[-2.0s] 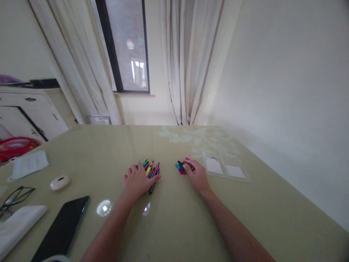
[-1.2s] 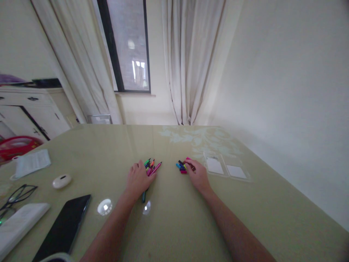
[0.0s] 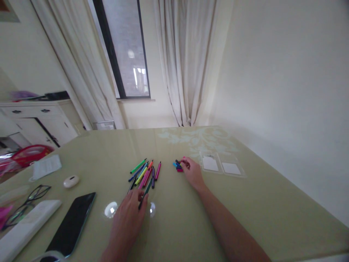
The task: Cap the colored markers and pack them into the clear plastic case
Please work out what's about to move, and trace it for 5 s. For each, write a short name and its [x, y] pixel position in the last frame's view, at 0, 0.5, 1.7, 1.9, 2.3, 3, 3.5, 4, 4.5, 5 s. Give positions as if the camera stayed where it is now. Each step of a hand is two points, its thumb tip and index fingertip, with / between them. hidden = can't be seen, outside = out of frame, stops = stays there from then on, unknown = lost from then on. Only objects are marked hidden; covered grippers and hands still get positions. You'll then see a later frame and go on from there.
dark green marker: [145, 194] [162, 168] [150, 166] [150, 167] [150, 167] [150, 167] [150, 167] [150, 167] [155, 168] [166, 163]
black marker: [133, 184] [122, 193] stops
pink marker cap: [184, 158] [184, 158] [184, 158] [184, 158] [184, 158] [184, 158] [164, 179] [168, 175] [171, 171] [171, 171]
left hand: [145, 195]/[144, 197] [159, 173]/[160, 168] [149, 172]/[149, 165] [151, 171]/[150, 169] [153, 171]/[152, 168] [151, 170]/[150, 166] [161, 176]/[161, 177] [169, 177]/[171, 179] [152, 173]/[152, 172] [166, 173]/[168, 169]
right hand: [182, 163]/[179, 162] [181, 166]/[178, 164] [178, 156]/[177, 158] [182, 153]/[181, 157] [174, 161]/[175, 161] [193, 157]/[188, 156] [194, 168]/[188, 166] [192, 170]/[188, 170] [188, 170]/[184, 164] [188, 165]/[187, 160]

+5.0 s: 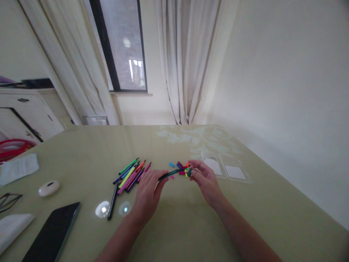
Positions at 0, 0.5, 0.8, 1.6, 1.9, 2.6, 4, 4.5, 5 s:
dark green marker: [170, 174] [173, 177] [173, 177] [172, 177] [172, 177] [175, 178] [177, 202] stops
magenta marker: [145, 172] [145, 172] [145, 172] [145, 172] [145, 172] [145, 172] [147, 169] [153, 169] [163, 168]
dark green marker cap: [190, 171] [191, 172] [191, 171] [193, 168] [195, 167] [188, 173] [189, 196] stops
left hand: [166, 179]/[168, 174] [168, 183]/[171, 177] [167, 182]/[171, 176] [167, 182]/[169, 175] [167, 181]/[170, 176] [170, 183]/[172, 177] [144, 172]/[142, 172] [146, 173]/[146, 173] [159, 171]/[158, 168]
right hand: [191, 170]/[190, 163] [191, 174]/[192, 170] [193, 173]/[192, 168] [192, 169]/[192, 166] [194, 169]/[197, 166] [188, 176]/[185, 171] [187, 195]/[187, 191] [183, 173]/[182, 172] [187, 169]/[187, 168]

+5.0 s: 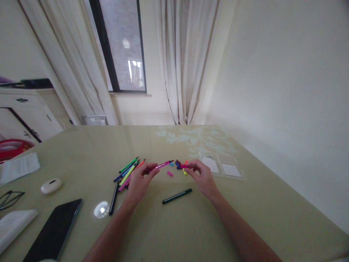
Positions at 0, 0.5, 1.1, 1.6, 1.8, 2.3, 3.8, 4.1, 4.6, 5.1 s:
magenta marker: [162, 165] [169, 170] [173, 173] [174, 175] [174, 177] [171, 189] stops
dark purple marker: [136, 178] [136, 178] [136, 178] [136, 178] [136, 178] [141, 171] [164, 170] [166, 171] [167, 172] [172, 173]
magenta marker cap: [184, 167] [187, 167] [184, 172] [184, 174] [183, 175] [183, 186] stops
dark purple marker cap: hidden hidden [179, 168] [179, 168] [179, 168] [179, 168] [188, 163] [187, 165] [184, 166] [183, 170]
left hand: [158, 168]/[158, 166] [163, 172]/[162, 170] [167, 176]/[167, 173] [169, 178]/[169, 177] [168, 177]/[170, 179] [136, 177]/[136, 175] [162, 172]/[165, 168] [163, 173]/[166, 169] [164, 174]/[167, 170] [167, 177]/[169, 172]
right hand: [185, 167]/[185, 166] [188, 169]/[189, 166] [184, 174]/[182, 171] [183, 176]/[183, 174] [182, 177]/[182, 176] [181, 180]/[181, 183] [187, 164]/[184, 163] [187, 165]/[188, 163] [185, 169]/[186, 165] [182, 172]/[182, 170]

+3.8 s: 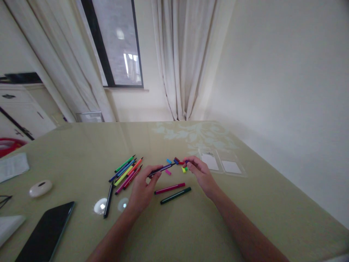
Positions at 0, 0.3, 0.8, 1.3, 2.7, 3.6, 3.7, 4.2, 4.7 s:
dark purple marker: [162, 170] [164, 170] [165, 171] [170, 173] [166, 181] [168, 188] stops
red marker: [133, 178] [133, 178] [133, 178] [133, 178] [139, 172] [166, 173] [166, 172] [162, 172] [169, 174]
dark purple marker cap: [187, 162] [187, 163] [183, 165] [182, 169] [180, 179] [179, 183] stops
red marker cap: [182, 163] [182, 163] [182, 163] [182, 163] [182, 163] [182, 166] [182, 166] [181, 167] [179, 172]
left hand: [160, 172]/[162, 166] [161, 172]/[164, 168] [162, 173]/[165, 169] [165, 176]/[168, 171] [135, 175]/[133, 177] [163, 176]/[162, 179] [164, 175]/[163, 176] [163, 174]/[163, 173] [164, 176]/[166, 175]
right hand: [186, 162]/[183, 161] [186, 164]/[187, 161] [184, 168]/[185, 164] [180, 171]/[181, 169] [179, 181]/[179, 181] [181, 167]/[180, 167] [181, 165]/[180, 166] [179, 169]/[178, 168] [177, 174]/[175, 172]

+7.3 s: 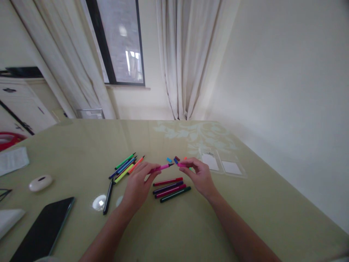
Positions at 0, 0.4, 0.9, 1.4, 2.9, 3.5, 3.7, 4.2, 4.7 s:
pink marker: [162, 167] [165, 170] [170, 174] [170, 180] stops
orange marker: [137, 164] [137, 164] [137, 164] [137, 164] [159, 168] [162, 170] [163, 169] [170, 173] [167, 176]
pink marker cap: [182, 164] [180, 167] [179, 173] [180, 177] stops
orange marker cap: [185, 159] [185, 159] [185, 159] [185, 159] [182, 168] [179, 166] [179, 166] [179, 171] [179, 172]
left hand: [160, 170]/[161, 168] [162, 172]/[163, 170] [164, 176]/[167, 174] [146, 166]/[147, 165] [157, 168]/[157, 167] [160, 171]/[160, 169] [160, 171]/[160, 170] [162, 174]/[164, 173] [152, 166]/[155, 170]
right hand: [180, 168]/[180, 164] [178, 170]/[178, 167] [178, 174]/[177, 172] [178, 176]/[178, 176] [183, 167]/[180, 167] [180, 164]/[177, 164] [180, 165]/[176, 165] [180, 169]/[175, 170] [181, 168]/[176, 169]

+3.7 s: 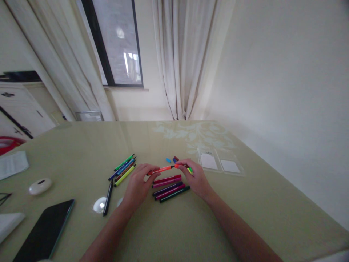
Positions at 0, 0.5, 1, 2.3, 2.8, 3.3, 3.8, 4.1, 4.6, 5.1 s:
orange marker: [162, 170] [168, 172] [166, 176] [169, 186] stops
neon yellow marker: [125, 175] [125, 175] [125, 175] [155, 169] [158, 170] [160, 171] [165, 174] [166, 175] [167, 179] [168, 182]
brown marker: [125, 170] [125, 170] [125, 170] [125, 170] [125, 170] [125, 170] [125, 170] [125, 170] [132, 168] [138, 166]
orange marker cap: [178, 166] [178, 170] [177, 172] [180, 181] stops
neon yellow marker cap: hidden hidden hidden [186, 171] [185, 166] [179, 169] [177, 172] [177, 173] [179, 174] [179, 179]
left hand: [160, 172]/[159, 170] [161, 174]/[163, 173] [152, 167]/[154, 170] [157, 169]/[157, 167] [160, 171]/[158, 168] [160, 172]/[160, 169] [164, 175]/[164, 173] [164, 176]/[165, 175] [142, 164]/[145, 164] [134, 169]/[133, 169]
right hand: [179, 165]/[175, 165] [179, 169]/[174, 169] [180, 168]/[175, 169] [189, 170]/[191, 173] [187, 168]/[187, 170] [180, 171]/[180, 170] [179, 174]/[178, 172] [179, 176]/[179, 174] [178, 174]/[179, 174] [182, 165]/[179, 165]

